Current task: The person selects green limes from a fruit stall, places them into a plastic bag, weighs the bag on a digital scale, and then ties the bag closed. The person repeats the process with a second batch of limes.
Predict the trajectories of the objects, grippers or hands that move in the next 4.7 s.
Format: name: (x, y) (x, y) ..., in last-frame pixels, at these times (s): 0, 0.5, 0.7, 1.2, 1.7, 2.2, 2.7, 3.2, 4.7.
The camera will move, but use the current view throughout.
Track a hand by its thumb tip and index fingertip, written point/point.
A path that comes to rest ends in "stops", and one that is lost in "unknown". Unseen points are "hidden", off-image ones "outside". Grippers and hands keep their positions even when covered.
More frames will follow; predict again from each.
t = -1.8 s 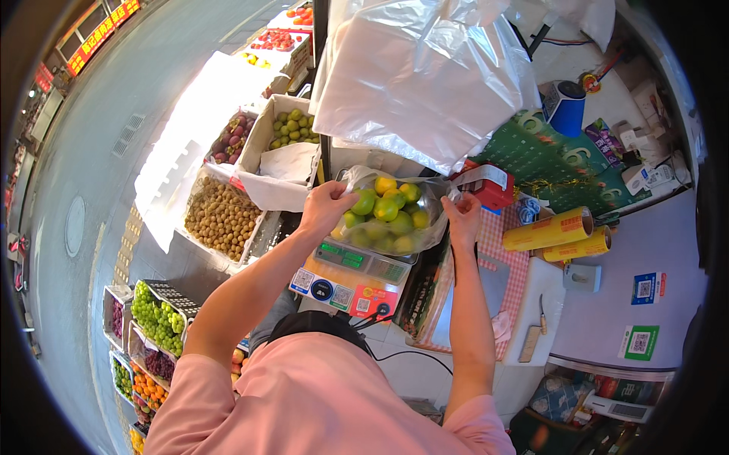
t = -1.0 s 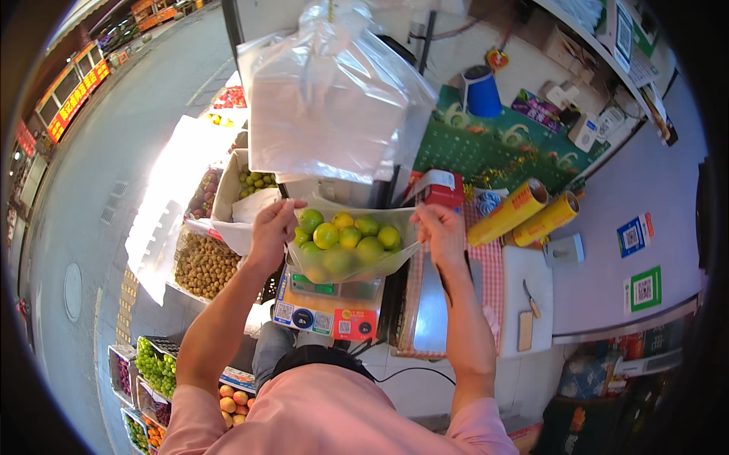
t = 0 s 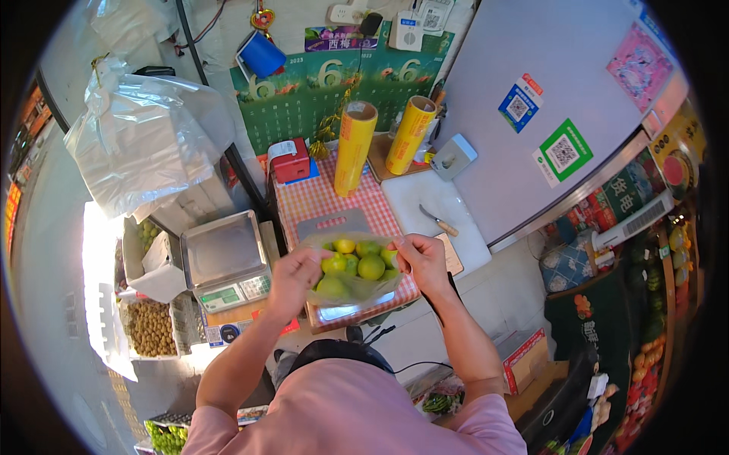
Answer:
clear plastic bag of green limes: (354, 268) (357, 264) (352, 265) (350, 266) (347, 271) (343, 271) (341, 271) (345, 274) (338, 274)
left hand: (318, 253)/(329, 258) (322, 253)/(331, 254) (306, 269)/(316, 261) (354, 282)/(362, 260) (335, 293)/(326, 296) (336, 276)/(332, 280) (222, 211)/(221, 209) (204, 180)/(201, 177) (326, 322)/(328, 316)
right hand: (397, 239)/(392, 254) (400, 247)/(382, 239) (399, 254)/(390, 245) (351, 279)/(363, 266) (370, 244)/(367, 240) (369, 260)/(363, 261) (360, 279)/(361, 275) (395, 286)/(397, 280) (365, 233)/(365, 241)

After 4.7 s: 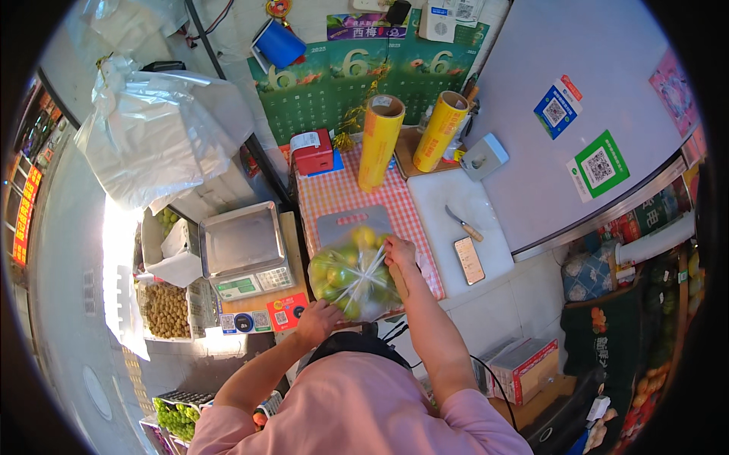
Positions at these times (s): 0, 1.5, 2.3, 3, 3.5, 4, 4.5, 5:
clear plastic bag of green limes: (355, 274) (359, 272) (363, 268) stops
translucent plastic carrier bag: hidden hidden hidden hidden hidden (212, 144) (246, 225) (334, 309)
left hand: (338, 322)/(341, 316) (345, 280)/(332, 255) (294, 228)/(293, 229) (223, 171)/(216, 173) (217, 172)/(213, 174) (210, 172)/(209, 174) (333, 312)/(338, 305) (294, 321)/(307, 316)
right hand: (386, 233)/(386, 242) (379, 247)/(383, 260) (401, 255)/(401, 250) (408, 271)/(405, 271) (390, 278)/(387, 276) (379, 292)/(377, 291) (319, 321)/(317, 299) (342, 285)/(337, 282)

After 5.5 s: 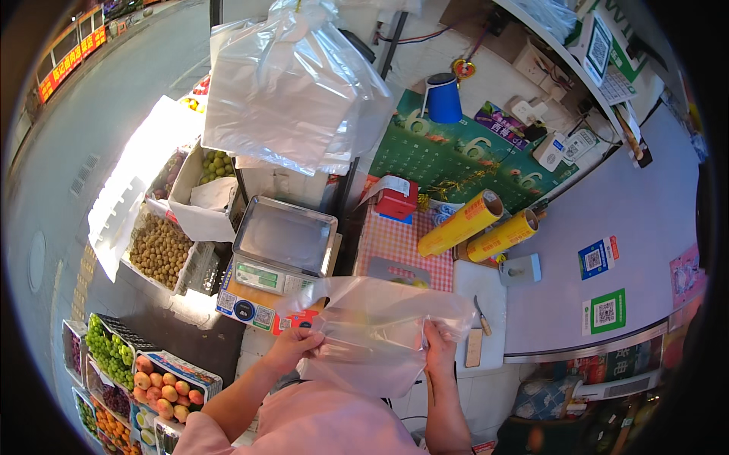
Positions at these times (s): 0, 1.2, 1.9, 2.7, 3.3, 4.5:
clear plastic bag of green limes: (390, 318) (390, 318) (392, 318) (390, 329) (351, 338) (396, 321)
translucent plastic carrier bag: (376, 332) (264, 294) (264, 308) (284, 355) (293, 334) (400, 328)
left hand: (318, 333)/(323, 341) (291, 328)/(287, 316) (209, 318)/(205, 320) (237, 331)/(231, 328) (358, 414)/(355, 410) (386, 394)/(394, 395)
right hand: (427, 324)/(424, 314) (303, 322)/(307, 297) (408, 328)/(412, 312) (416, 335)/(423, 335) (386, 329)/(387, 337) (414, 327)/(409, 334)

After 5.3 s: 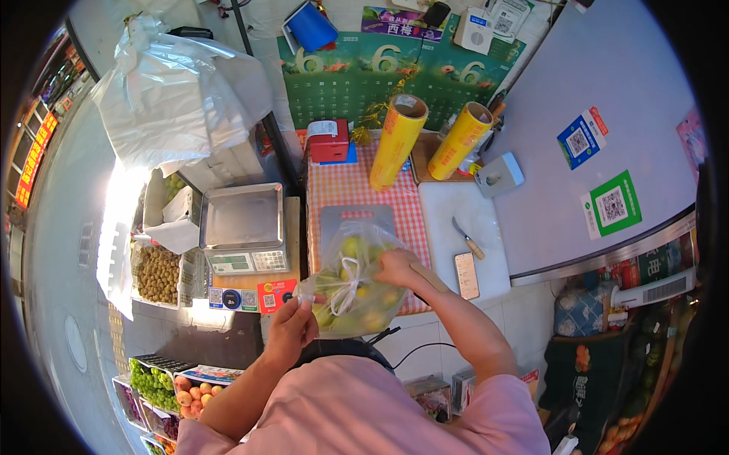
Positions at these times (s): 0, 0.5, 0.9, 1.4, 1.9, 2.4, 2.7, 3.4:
clear plastic bag of green limes: (357, 284) (370, 292) (397, 289) (423, 235) (413, 232) (425, 222) (357, 251) (271, 314)
translucent plastic carrier bag: (353, 287) (370, 296) (398, 282) (423, 231) (414, 228) (422, 219) (349, 248) (261, 314)
small pink cloth: (414, 274) (414, 274) (414, 274) (414, 274) (414, 274) (417, 284) (395, 256) (355, 205)
left hand: (304, 300)/(321, 304) (346, 263)/(353, 274) (397, 236)/(390, 239) (424, 180)/(426, 182) (421, 184)/(413, 178) (385, 189)/(386, 182) (275, 240)/(274, 222) (177, 350)/(172, 339)
right hand: (373, 268)/(383, 261) (382, 265)/(383, 284) (402, 230)/(389, 252) (428, 171)/(421, 194) (418, 172)/(412, 187) (423, 284)/(423, 278) (346, 302)/(344, 297) (356, 206)/(360, 199)

